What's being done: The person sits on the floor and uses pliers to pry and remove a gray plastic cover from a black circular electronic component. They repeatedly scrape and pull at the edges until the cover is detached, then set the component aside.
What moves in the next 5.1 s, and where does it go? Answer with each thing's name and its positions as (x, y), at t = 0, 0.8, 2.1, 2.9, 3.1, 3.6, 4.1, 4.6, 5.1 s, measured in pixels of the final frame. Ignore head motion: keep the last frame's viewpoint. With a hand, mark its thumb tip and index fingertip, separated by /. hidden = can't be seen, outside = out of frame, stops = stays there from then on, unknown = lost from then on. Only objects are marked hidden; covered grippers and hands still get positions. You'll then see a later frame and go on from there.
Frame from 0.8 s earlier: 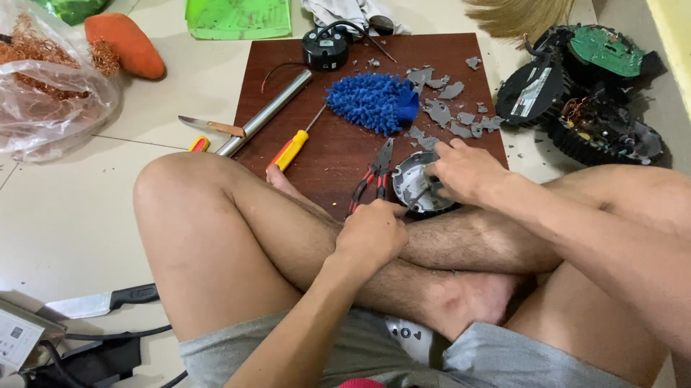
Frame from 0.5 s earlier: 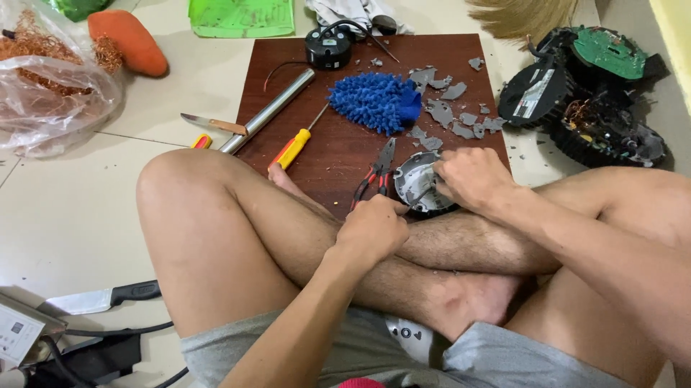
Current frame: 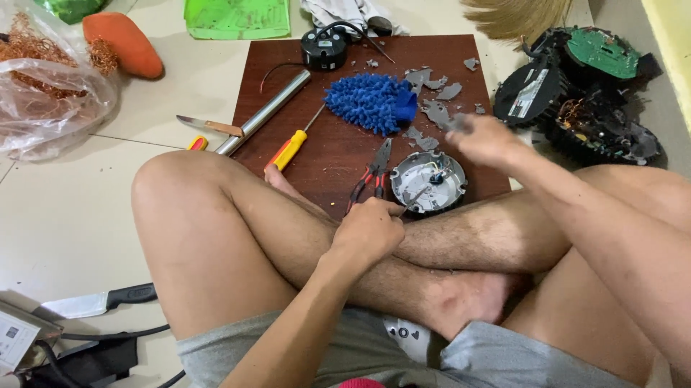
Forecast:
black round finned component: (428, 182) (419, 186) (411, 162) (456, 143) (490, 126) (488, 125) (493, 125) (489, 131) (425, 126)
red and black pliers: (375, 175) (375, 175) (375, 175) (375, 175) (375, 175) (384, 158) (372, 145) (277, 129) (284, 135)
blue-handled screwdriver: (408, 206) (409, 201) hidden (416, 179) (416, 179) (416, 179) (393, 133) (291, 117) (288, 125)
left hand: (390, 219)/(404, 214) (396, 215)/(403, 216) (381, 131)/(378, 162) (414, 150)/(401, 152) (416, 200)/(369, 173) (389, 197)/(354, 162) (369, 169)/(351, 166) (308, 150)/(279, 137) (394, 97)/(397, 126)
right hand: (443, 139)/(458, 130) (435, 152)/(437, 160) (419, 168)/(425, 152) (474, 114)/(464, 134) (512, 104)/(497, 115) (508, 104)/(492, 120) (519, 104)/(502, 121) (515, 113)/(500, 125) (447, 97)/(428, 118)

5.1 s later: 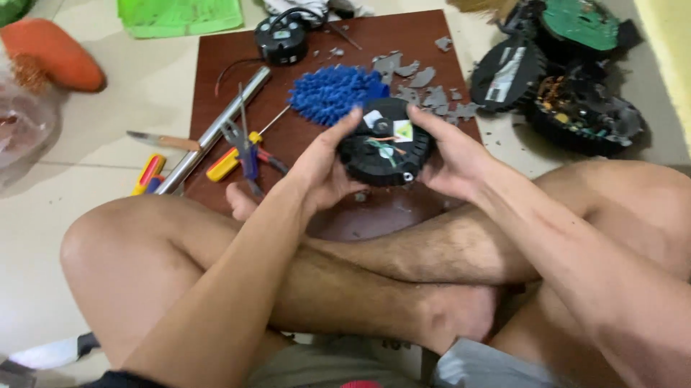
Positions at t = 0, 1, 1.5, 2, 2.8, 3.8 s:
black round finned component: (384, 142) (292, 169) (297, 173) (297, 174) (292, 175) (297, 169)
left hand: (353, 101)/(364, 127) (267, 150)/(259, 178) (273, 152)/(262, 176) (277, 149)/(262, 177) (265, 153)/(257, 178) (273, 148)/(259, 174)
right hand: (414, 95)/(397, 117) (363, 174)/(369, 173) (363, 186)/(362, 180) (362, 182)/(360, 177) (544, 74)/(541, 88) (413, 188)/(416, 193)

